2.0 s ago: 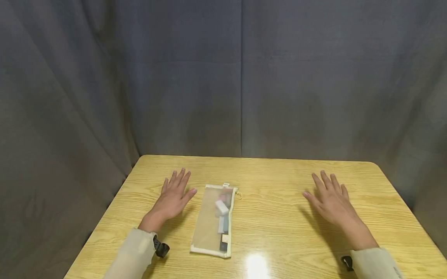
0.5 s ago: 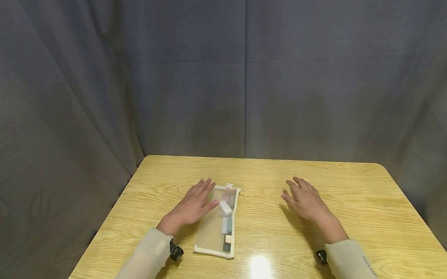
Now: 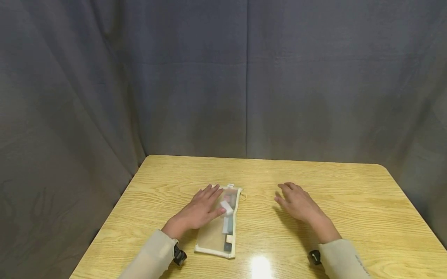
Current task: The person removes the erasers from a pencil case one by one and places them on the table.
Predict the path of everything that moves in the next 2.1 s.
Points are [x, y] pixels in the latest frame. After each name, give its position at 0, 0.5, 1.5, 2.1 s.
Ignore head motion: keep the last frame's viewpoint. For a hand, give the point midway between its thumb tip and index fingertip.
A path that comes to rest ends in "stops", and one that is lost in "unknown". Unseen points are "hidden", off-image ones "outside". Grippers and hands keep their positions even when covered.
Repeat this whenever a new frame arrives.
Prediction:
right hand: [275, 188] [268, 190] [255, 191] [249, 192]

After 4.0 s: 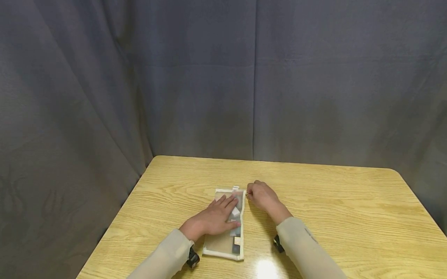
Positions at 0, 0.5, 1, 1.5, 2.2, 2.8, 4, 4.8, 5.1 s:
right hand: [248, 192] [249, 192] [249, 193] [248, 195] [248, 199] [249, 202] [250, 210] [249, 216] [249, 219]

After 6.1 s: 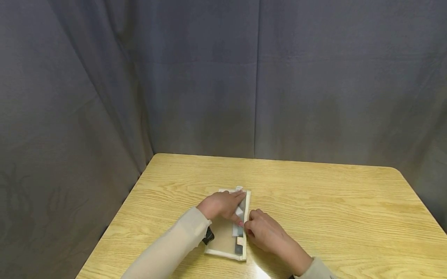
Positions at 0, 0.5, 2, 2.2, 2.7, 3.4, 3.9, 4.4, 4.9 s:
right hand: [248, 231] [248, 238] [247, 252] [248, 252] [248, 252] [248, 253] [248, 252] [248, 249] [249, 242]

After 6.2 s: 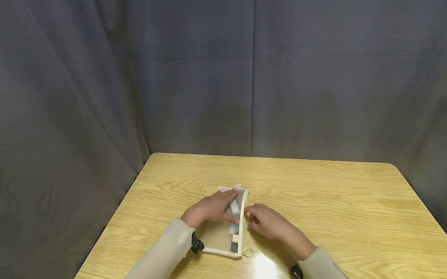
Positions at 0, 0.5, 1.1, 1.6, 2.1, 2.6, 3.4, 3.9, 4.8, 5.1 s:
left hand: [239, 202] [232, 206] [230, 208] [232, 206] [240, 201] [244, 207] [244, 213] [239, 209] [228, 204] [227, 204]
right hand: [246, 214] [246, 209] [244, 205] [241, 202] [239, 202] [247, 206] [249, 208] [243, 210] stops

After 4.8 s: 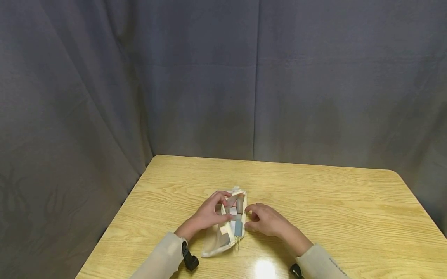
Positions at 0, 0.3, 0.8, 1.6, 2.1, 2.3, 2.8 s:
right hand: [245, 215] [246, 213] [244, 210] [237, 209] stops

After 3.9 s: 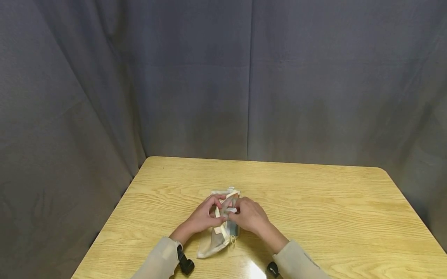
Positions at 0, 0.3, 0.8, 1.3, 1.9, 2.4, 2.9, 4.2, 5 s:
white eraser: [231, 210] [231, 209] [232, 207] [231, 206] [234, 203] [239, 203] [242, 203] [254, 204] [261, 205]
right hand: [234, 211] [235, 210] [234, 205] [234, 201] [238, 200] [243, 201] [246, 201] [257, 201] [265, 202]

